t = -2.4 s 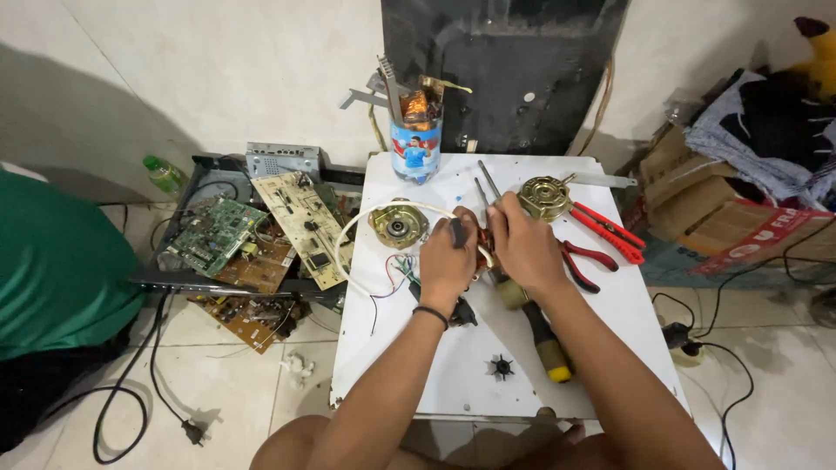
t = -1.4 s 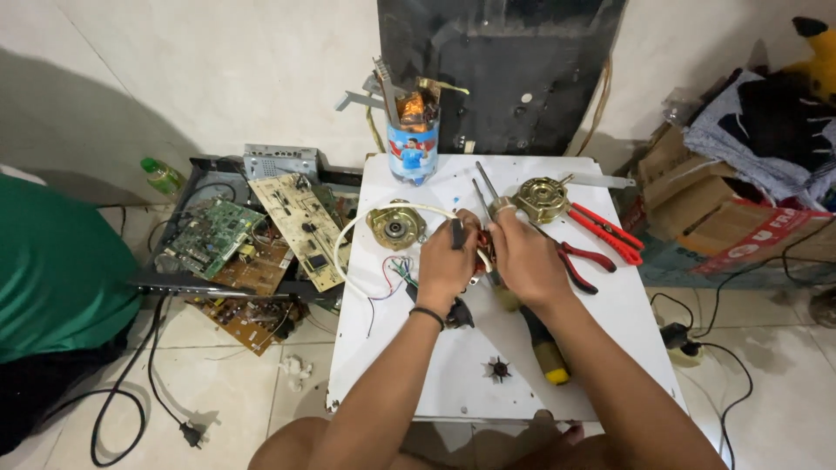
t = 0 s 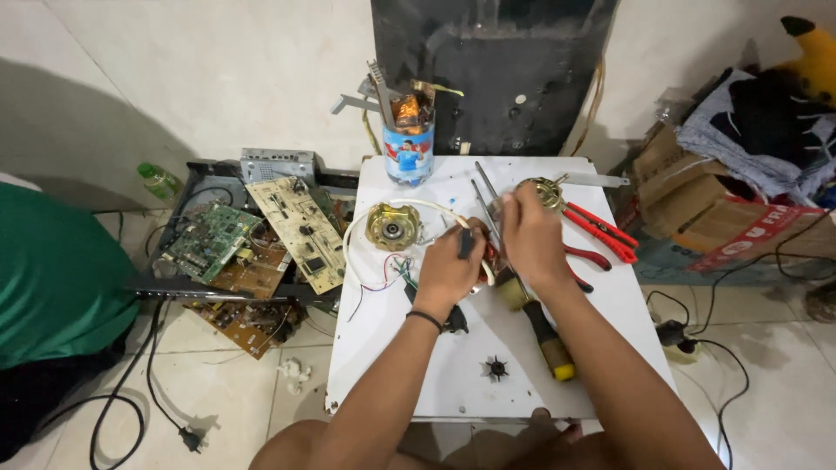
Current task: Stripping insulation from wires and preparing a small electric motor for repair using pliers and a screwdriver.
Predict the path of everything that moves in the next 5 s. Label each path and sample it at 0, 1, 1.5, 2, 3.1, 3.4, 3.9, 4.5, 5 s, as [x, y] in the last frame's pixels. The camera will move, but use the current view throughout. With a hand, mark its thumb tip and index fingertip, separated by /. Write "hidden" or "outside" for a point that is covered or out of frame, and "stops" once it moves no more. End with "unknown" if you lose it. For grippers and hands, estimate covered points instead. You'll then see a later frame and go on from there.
motor stator with white cable and black capacitor: [477, 249] [467, 243] [468, 241] [468, 242] [465, 240] stops
reddish-brown folded sandpaper: [502, 230] [519, 220] [536, 220] [522, 185] [527, 185] [517, 193] [511, 204] [528, 220] [501, 252]
left hand: [487, 225]/[483, 239] [455, 212]/[479, 219] [457, 213]/[478, 219] [457, 213]/[477, 218] [455, 210]/[473, 214] [449, 204]/[469, 211] [452, 204]/[467, 211] [449, 205]/[465, 212] [447, 203]/[458, 214]
right hand: [505, 195]/[512, 203] [529, 199]/[547, 181] [538, 191]/[525, 189] [522, 197]/[516, 208] [529, 189]/[528, 207] [515, 211]/[518, 190] [529, 193]/[515, 195] [544, 190]/[522, 188] [486, 227]/[495, 221]

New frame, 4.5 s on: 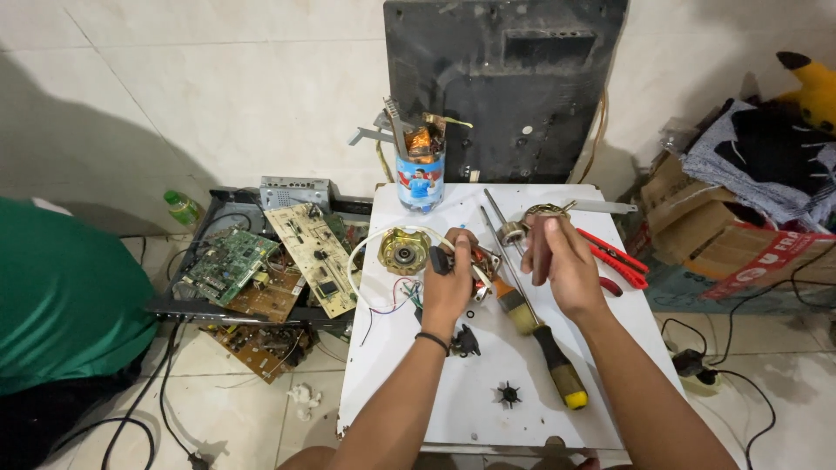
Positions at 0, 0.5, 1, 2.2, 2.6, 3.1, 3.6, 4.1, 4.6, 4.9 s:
reddish-brown folded sandpaper: [539, 251] [513, 282] [506, 276] [494, 268] hidden hidden hidden hidden hidden hidden
left hand: [462, 236]/[477, 242] [461, 234]/[471, 244] [467, 244]/[472, 252] [476, 249]/[471, 259] [478, 246]/[474, 264] [483, 249]/[475, 265] stops
right hand: [554, 222]/[532, 219] [498, 257]/[506, 251] [496, 260]/[511, 270] [492, 257]/[507, 265] [494, 245]/[507, 250] [497, 262]/[511, 262] [494, 259]/[507, 266] [498, 245]/[510, 250] stops

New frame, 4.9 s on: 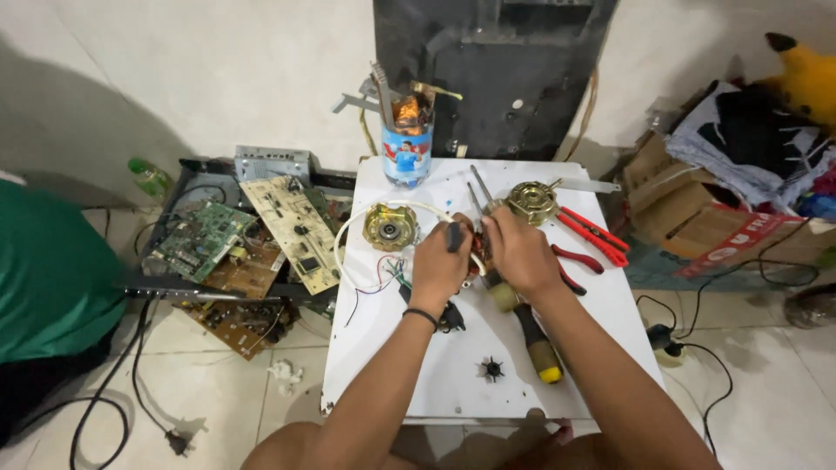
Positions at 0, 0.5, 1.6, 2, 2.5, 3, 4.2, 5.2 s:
left hand: [470, 226]/[462, 244] [472, 224]/[468, 244] [451, 211]/[464, 219] [459, 208]/[455, 222] [453, 217]/[448, 234] [454, 223]/[448, 231] stops
right hand: [481, 223]/[493, 225] [487, 235]/[500, 240] [503, 221]/[503, 233] [483, 241]/[497, 250] [485, 231]/[498, 244] [488, 227]/[500, 235] [489, 230]/[500, 238] [484, 235]/[499, 242]

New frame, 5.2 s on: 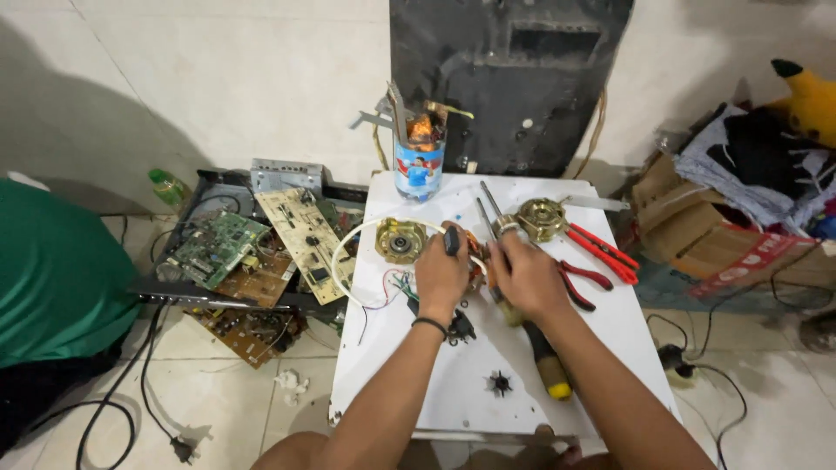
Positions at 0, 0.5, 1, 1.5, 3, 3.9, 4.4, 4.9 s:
reddish-brown folded sandpaper: [503, 258] [502, 262] [506, 254] [507, 247] [513, 245] [516, 262] [511, 265] [505, 256]
left hand: [464, 243]/[454, 248] [462, 244]/[456, 250] [465, 236]/[457, 252] [466, 239]/[457, 256] [468, 241]/[460, 256] [450, 227]/[471, 229] [446, 220]/[459, 227] [451, 223]/[458, 233]
right hand: [490, 250]/[505, 257] [490, 255]/[502, 262] [490, 243]/[503, 251] [495, 234]/[508, 245] [501, 232]/[512, 243] [512, 233]/[513, 247] [500, 242]/[505, 260] [493, 241]/[507, 254]

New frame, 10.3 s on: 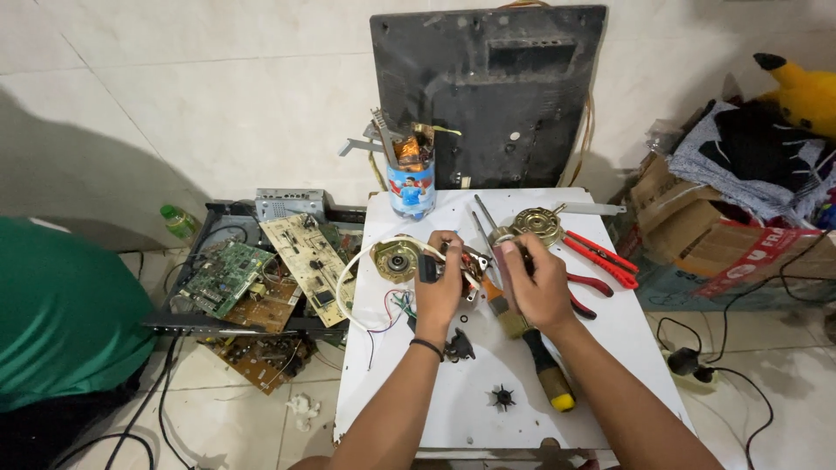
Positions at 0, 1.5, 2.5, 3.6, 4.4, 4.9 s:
motor stator with white cable and black capacitor: [460, 269] [236, 352] [291, 314] [439, 294] [448, 290] [446, 289]
reddish-brown folded sandpaper: [512, 270] hidden hidden [470, 292] stops
left hand: [453, 240]/[462, 244] [215, 322]/[232, 324] [278, 278]/[271, 301] [438, 264]/[434, 301] [442, 261]/[442, 292] [441, 260]/[444, 292]
right hand: [510, 243]/[504, 258] [245, 329]/[255, 316] [289, 291]/[298, 285] [455, 281]/[464, 290] [462, 282]/[468, 302] [461, 284]/[475, 299]

